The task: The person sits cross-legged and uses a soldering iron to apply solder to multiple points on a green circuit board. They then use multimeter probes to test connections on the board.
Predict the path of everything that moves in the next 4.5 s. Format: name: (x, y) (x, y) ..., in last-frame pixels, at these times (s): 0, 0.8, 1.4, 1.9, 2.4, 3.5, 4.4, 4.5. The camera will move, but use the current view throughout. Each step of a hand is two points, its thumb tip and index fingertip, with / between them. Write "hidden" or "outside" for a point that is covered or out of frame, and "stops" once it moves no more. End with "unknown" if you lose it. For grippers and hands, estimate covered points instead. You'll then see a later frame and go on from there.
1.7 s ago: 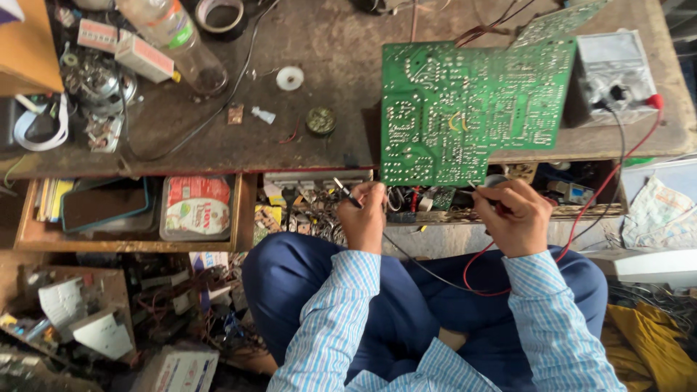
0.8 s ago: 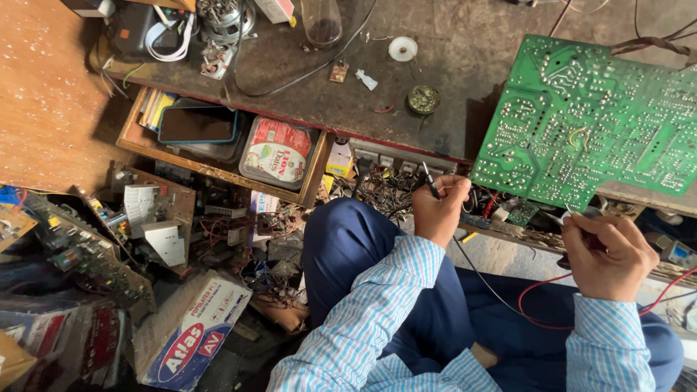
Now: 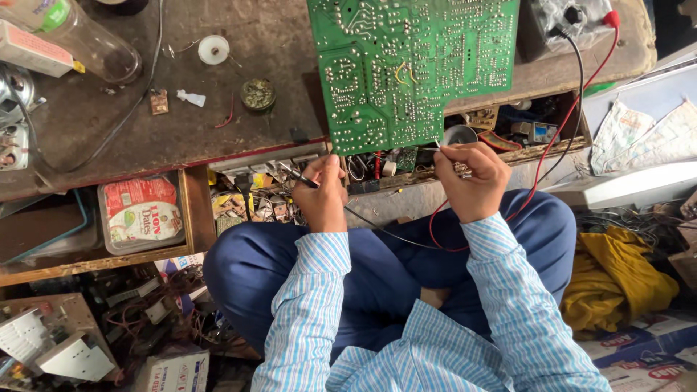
black multimeter probe: (304, 180) (302, 176) (302, 177) (311, 165) (313, 167) (304, 187) stops
red multimeter probe: (453, 162) (439, 163) (438, 164) (447, 152) (443, 148) (444, 163) stops
right hand: (440, 153)/(444, 150) (424, 151)/(430, 150) (425, 152)/(429, 152) (432, 142)/(438, 143) (433, 137)/(436, 137) (429, 152)/(436, 143) stops

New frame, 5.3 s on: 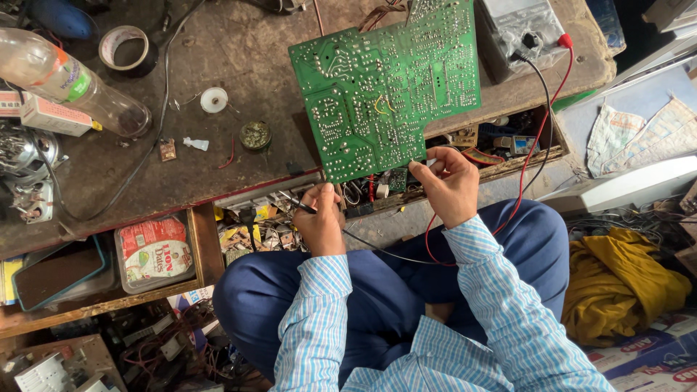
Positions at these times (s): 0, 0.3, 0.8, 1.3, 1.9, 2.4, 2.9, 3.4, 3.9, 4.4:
black multimeter probe: (303, 207) (304, 207) (303, 207) (307, 193) (306, 200) (307, 201) (308, 206) (308, 216) (299, 230) (297, 233)
red multimeter probe: (430, 174) (431, 172) (431, 172) (431, 161) (503, 179) (524, 179) (521, 190) (476, 204) (462, 204) (450, 201)
left hand: (328, 185)/(335, 193) (329, 185)/(335, 194) (327, 185)/(334, 191) (329, 170)/(336, 172) (328, 176)/(332, 180) (318, 184)/(336, 203) (320, 185)/(335, 206) (328, 191)/(331, 192) (324, 202)/(328, 204) (326, 205)/(324, 199)
right hand: (414, 164)/(421, 158) (415, 164)/(421, 158) (413, 164)/(420, 157) (416, 151)/(424, 145) (498, 157)/(490, 148) (538, 152)/(533, 147) (526, 166)/(522, 154) (465, 203)/(466, 186) (452, 202)/(456, 189) (434, 199)/(440, 187)

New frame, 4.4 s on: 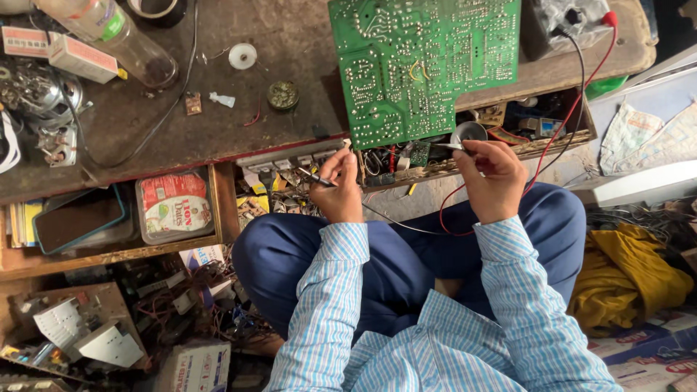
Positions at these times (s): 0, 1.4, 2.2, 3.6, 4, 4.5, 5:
black multimeter probe: (319, 181) (328, 172) (339, 158) (337, 163) (335, 174) stops
red multimeter probe: (474, 157) (449, 150) (462, 137) (485, 148) (477, 154) (467, 156) (466, 154)
left hand: (350, 155)/(348, 150) (353, 148)/(358, 151) (364, 138)/(366, 140) (363, 141)/(367, 143) (361, 151)/(365, 154) stops
right hand: (458, 154)/(465, 142) (441, 136)/(453, 124) (446, 130)/(457, 120) (475, 141)/(476, 129) (466, 151)/(470, 140) (456, 150)/(463, 145) (454, 148)/(459, 143)

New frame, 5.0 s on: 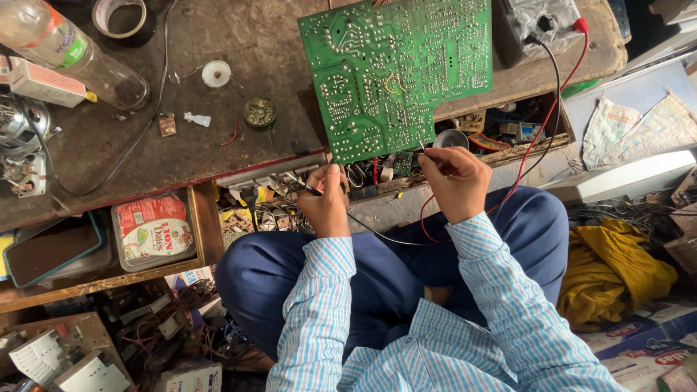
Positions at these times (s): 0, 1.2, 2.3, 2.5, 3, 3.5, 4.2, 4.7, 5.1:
black multimeter probe: (309, 189) (310, 179) (325, 177) (326, 179) (328, 181) (328, 184) (320, 188) (308, 203) (302, 201)
red multimeter probe: (435, 162) (437, 155) (439, 145) (440, 145) (442, 147) (472, 161) (479, 166) (458, 181) (468, 209)
left hand: (334, 167)/(339, 168) (338, 158)/(345, 169) (346, 151)/(351, 153) (348, 152)/(352, 154) (351, 155)/(352, 156) (351, 157)/(353, 157) (331, 160)/(348, 175) (323, 175)/(320, 179) (319, 188)/(294, 177)
right hand: (423, 157)/(428, 151) (422, 142)/(429, 134) (427, 132)/(435, 127) (429, 133)/(436, 128) (430, 134)/(436, 127) (466, 151)/(471, 141) (470, 157)/(469, 153) (454, 187)/(457, 172) (463, 210)/(462, 197)

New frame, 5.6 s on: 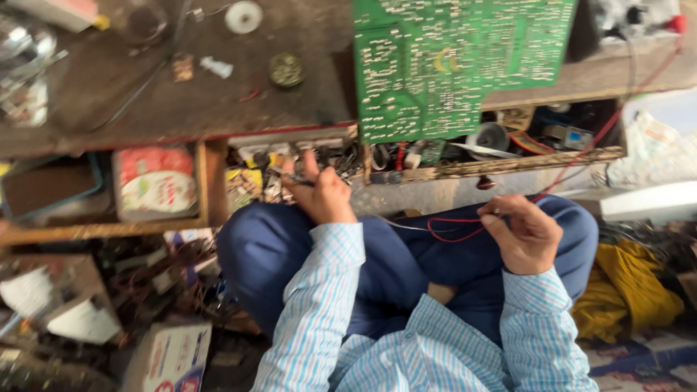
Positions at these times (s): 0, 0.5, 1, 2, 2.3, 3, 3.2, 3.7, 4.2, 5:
black multimeter probe: (297, 180) (296, 181) (297, 191) (303, 186) (309, 189) (350, 182) (351, 180) (349, 180) (342, 183) (346, 175)
red multimeter probe: (502, 219) (536, 193) (540, 203) (559, 198) (567, 197) (593, 93) (590, 93) (594, 128) (496, 175) (481, 167)
left hand: (331, 171)/(287, 160) (331, 176)/(298, 152) (330, 185)/(303, 161) (338, 174)/(305, 160) (333, 165)/(320, 166) (365, 157)/(373, 173) (367, 154)/(375, 171) (366, 155)/(374, 172) (361, 158)/(371, 177) (364, 153)/(369, 168)
right hand: (488, 219)/(496, 205) (527, 197)/(536, 183) (534, 208)/(546, 196) (549, 200)/(570, 202) (561, 193)/(574, 192) (585, 94)/(589, 81) (580, 96)/(583, 84) (584, 131)/(589, 118) (484, 173)/(494, 163) (468, 165)/(478, 160)

